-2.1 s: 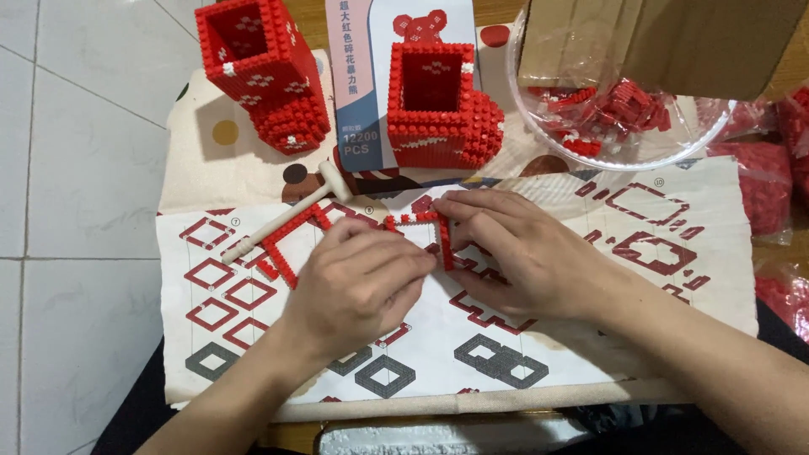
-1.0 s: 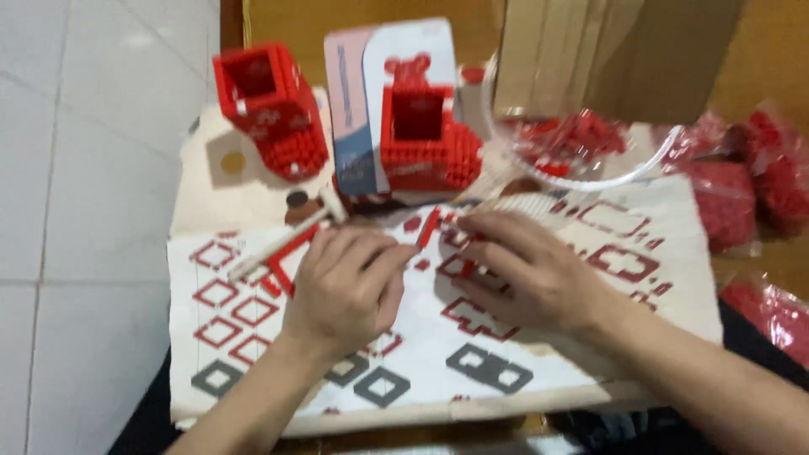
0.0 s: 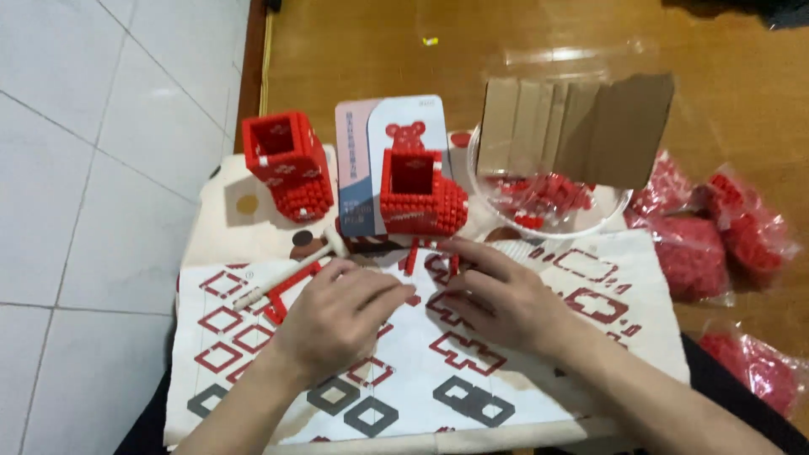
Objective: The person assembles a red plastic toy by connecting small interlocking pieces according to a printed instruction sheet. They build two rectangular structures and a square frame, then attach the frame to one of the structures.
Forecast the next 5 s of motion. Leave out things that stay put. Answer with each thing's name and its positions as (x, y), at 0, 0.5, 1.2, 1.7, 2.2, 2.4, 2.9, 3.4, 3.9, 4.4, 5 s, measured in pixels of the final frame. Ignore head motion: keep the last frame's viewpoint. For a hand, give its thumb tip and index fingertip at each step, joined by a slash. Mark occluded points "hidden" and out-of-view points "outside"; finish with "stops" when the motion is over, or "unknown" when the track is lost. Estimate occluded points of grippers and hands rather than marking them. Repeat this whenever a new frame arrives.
red and white square brick frame: (432, 258) (420, 267) (419, 265) (420, 265) (419, 266) (419, 265) (417, 276) (425, 282) (430, 288) (428, 304) (423, 296)
left hand: (390, 296)/(412, 286) (408, 305)/(423, 278) (415, 303)/(429, 283) (414, 303)/(430, 283) (413, 303)/(429, 284) (415, 300)/(428, 277) (424, 312)/(438, 290) (412, 300)/(433, 294) (422, 325)/(433, 309) (431, 356)/(439, 336) (433, 341)/(438, 326)
right hand: (450, 302)/(451, 290) (452, 309)/(441, 300) (449, 310)/(443, 297) (448, 311)/(442, 297) (449, 311)/(441, 299) (443, 310)/(438, 295) (439, 319)/(441, 267) (436, 318)/(436, 249) (446, 331)/(459, 310) (459, 350)/(453, 341) (460, 306)/(442, 294)

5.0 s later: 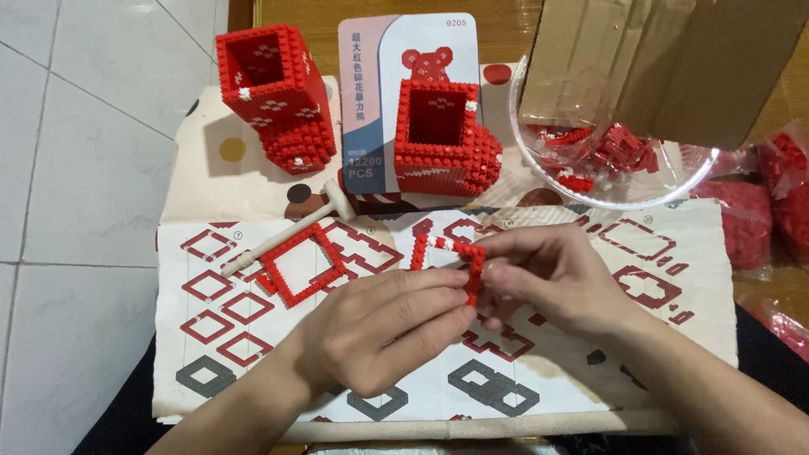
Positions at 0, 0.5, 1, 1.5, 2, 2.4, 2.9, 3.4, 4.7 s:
red and white square brick frame: (447, 268) (455, 246) (456, 249) (455, 249) (454, 249) (459, 250) (459, 251) (458, 251) (443, 260)
left hand: (460, 326)/(468, 310) (449, 316)/(460, 298) (445, 311)/(465, 298) (442, 306)/(467, 295) (460, 310)/(468, 286) (454, 315)/(467, 296) (457, 313)/(468, 299) (452, 308)/(465, 295) (443, 293)/(447, 292)
right hand: (489, 278)/(466, 263) (493, 262)/(474, 242) (495, 272)/(478, 252) (493, 267)/(475, 249) (491, 273)/(480, 253) (497, 275)/(483, 252) (496, 276)/(483, 253) (495, 277)/(482, 253) (473, 304)/(465, 296)

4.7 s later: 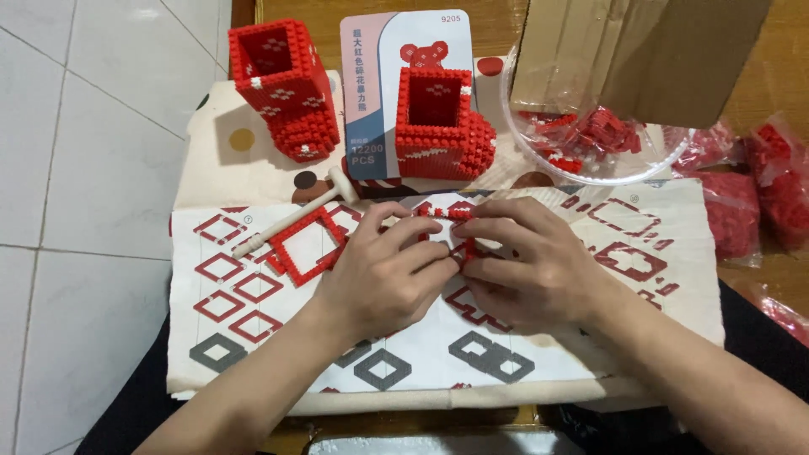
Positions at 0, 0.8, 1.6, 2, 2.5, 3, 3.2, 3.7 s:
red and white square brick frame: (445, 231) (444, 229) (444, 233) (447, 231) (449, 229) (430, 249) (429, 244) (425, 235)
left hand: (445, 262)/(448, 260) (453, 278)/(460, 270) (333, 181)/(351, 169) (374, 202)/(384, 192) (385, 204)/(389, 196) (389, 197)/(390, 188) (339, 85)/(331, 68) (350, 72)/(345, 57)
right hand: (472, 273)/(465, 264) (465, 274)/(471, 256) (460, 276)/(460, 257) (462, 276)/(466, 255) (465, 280)/(458, 244) (445, 273)/(420, 226) (438, 267)/(412, 219) (436, 261)/(428, 225)

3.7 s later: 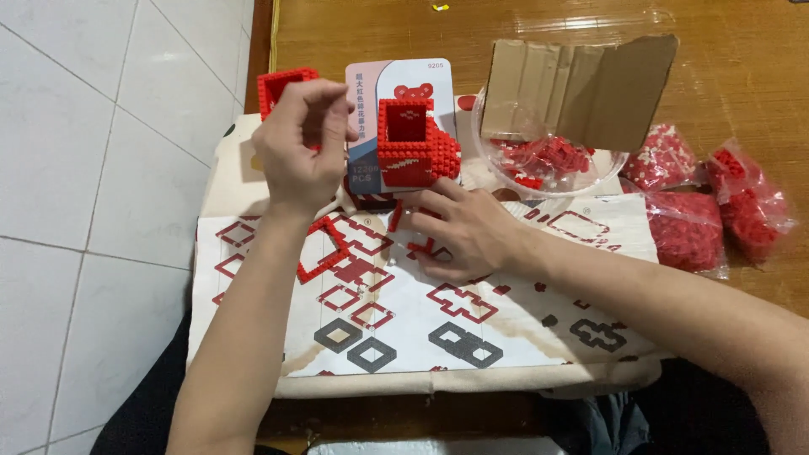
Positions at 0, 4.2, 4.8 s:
left hand: (346, 101)/(342, 91) (321, 117)/(319, 102) (233, 109)/(224, 122)

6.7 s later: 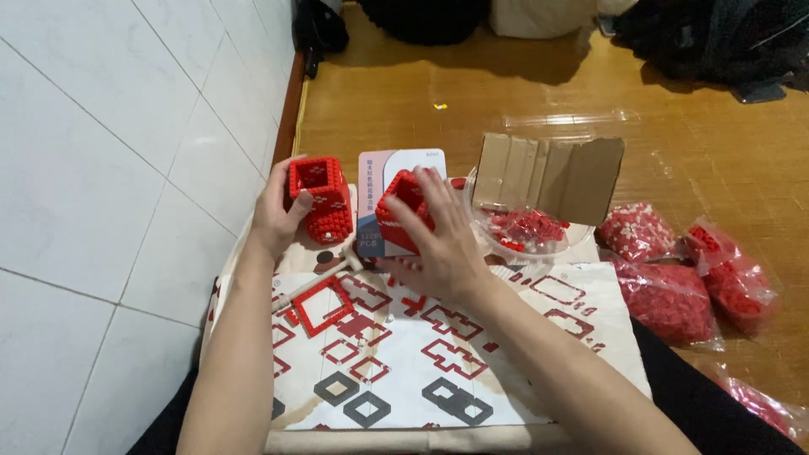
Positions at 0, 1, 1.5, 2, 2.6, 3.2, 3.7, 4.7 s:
red and white square brick frame: (410, 294) (406, 284) (407, 275) (411, 279) (410, 276) (396, 277) (383, 281) (383, 281)
right hand: (376, 258)/(380, 202) (412, 307)/(397, 274) (406, 294)/(397, 272) (411, 296)/(395, 262) (399, 287)/(385, 251) (391, 286)/(378, 252) (440, 227)/(439, 232) (412, 211)/(407, 213)

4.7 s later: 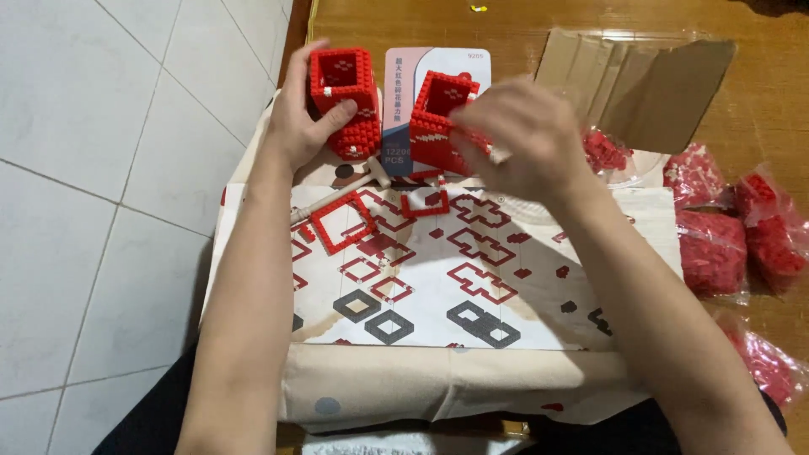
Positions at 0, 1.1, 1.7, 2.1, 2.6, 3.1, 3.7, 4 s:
red and white square brick frame: (425, 198) (436, 188) (435, 189) (441, 188) (432, 176) (438, 171) (417, 88) (431, 69)
red brick boot-shaped structure with white streak: (442, 121) (445, 99) (445, 87) (445, 87) (445, 87) (445, 87) (445, 87) (442, 106)
red brick boot-shaped structure with white flowers: (345, 102) (348, 75) stops
left hand: (361, 105)/(324, 36) (420, 105)/(439, 85) (424, 159)/(424, 144) (414, 208)/(416, 187) (419, 201)/(427, 152) (421, 197)/(424, 135) (413, 121)/(376, 66) (429, 98)/(400, 57)
right hand: (460, 122)/(456, 122) (427, 202)/(437, 148) (433, 208)/(444, 176) (438, 207)/(440, 189) (442, 205)/(435, 154) (444, 202)/(441, 139) (435, 130)/(507, 44) (429, 140)/(489, 53)

